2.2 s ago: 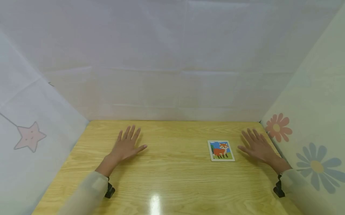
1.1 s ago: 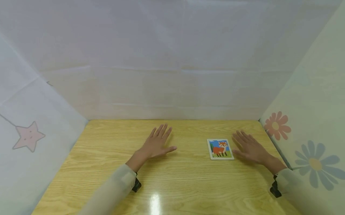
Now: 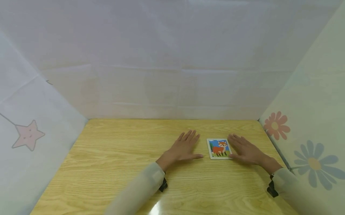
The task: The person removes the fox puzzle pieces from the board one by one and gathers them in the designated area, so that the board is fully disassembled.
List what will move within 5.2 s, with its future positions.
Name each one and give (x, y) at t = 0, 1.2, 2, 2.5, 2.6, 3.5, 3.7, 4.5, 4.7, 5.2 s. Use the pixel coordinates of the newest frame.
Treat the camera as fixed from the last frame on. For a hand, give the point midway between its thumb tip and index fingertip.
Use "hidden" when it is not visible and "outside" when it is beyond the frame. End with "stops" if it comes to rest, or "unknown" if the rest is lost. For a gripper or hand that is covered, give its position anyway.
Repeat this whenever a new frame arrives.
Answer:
fox puzzle board: (220, 149) (220, 149) (219, 149) (214, 150) (213, 150) (197, 152) (194, 152) (185, 153) stops
blue sky corner puzzle piece: (213, 143) (214, 143) (213, 143) (208, 144) (207, 144) (191, 146) (188, 146) (179, 147) stops
blue puzzle piece with fox ear: (219, 143) (220, 143) (219, 143) (214, 144) (213, 144) (197, 146) (194, 146) (185, 147) stops
fox head corner puzzle piece: (224, 143) (225, 143) (224, 144) (219, 144) (217, 144) (202, 147) (199, 147) (191, 148) stops
left hand: (197, 145) (208, 149) (206, 149) unknown
right hand: (225, 147) (223, 148) (221, 149) (217, 151) (216, 151) (200, 153) (197, 153) (188, 154) (188, 154) (187, 150)

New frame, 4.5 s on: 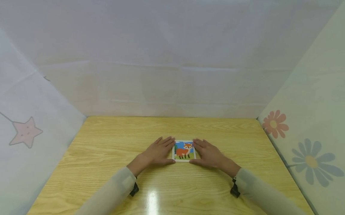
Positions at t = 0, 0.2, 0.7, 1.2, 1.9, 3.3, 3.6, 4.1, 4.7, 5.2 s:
right hand: (187, 152) (187, 152) (186, 148) (182, 144) (176, 142) (171, 145) stops

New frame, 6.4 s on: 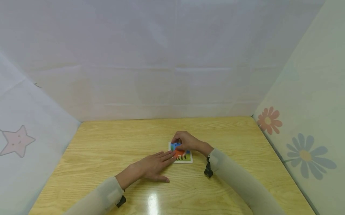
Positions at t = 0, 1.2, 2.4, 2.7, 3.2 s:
blue sky corner puzzle piece: (175, 146) (178, 145) (190, 144) (194, 145) (200, 145)
right hand: (169, 146) (172, 145) (186, 145) (190, 145) (196, 145)

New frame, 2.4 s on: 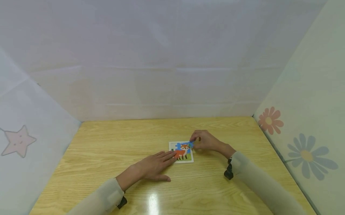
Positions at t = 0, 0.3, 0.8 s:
blue sky corner puzzle piece: (191, 145) (195, 145) (200, 145)
right hand: (187, 145) (191, 145) (197, 145)

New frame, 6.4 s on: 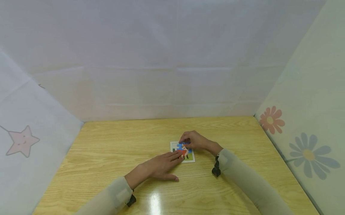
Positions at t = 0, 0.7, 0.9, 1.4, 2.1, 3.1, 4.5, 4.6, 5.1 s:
blue puzzle piece with fox ear: (181, 146) (181, 146) (181, 146) (182, 146) (182, 146) (189, 143) (211, 142) (212, 143) (215, 143)
right hand: (177, 145) (177, 145) (178, 144) (178, 145) (178, 145) (186, 143) (209, 142) (210, 142) (212, 143)

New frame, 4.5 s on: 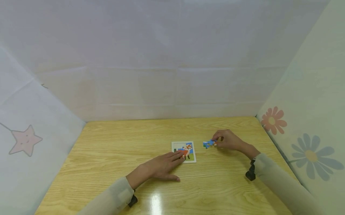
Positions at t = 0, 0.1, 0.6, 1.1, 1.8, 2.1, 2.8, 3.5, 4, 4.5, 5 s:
right hand: (210, 142) (211, 143) (213, 144) (214, 144) (212, 143) (207, 143) (191, 144) (184, 147) stops

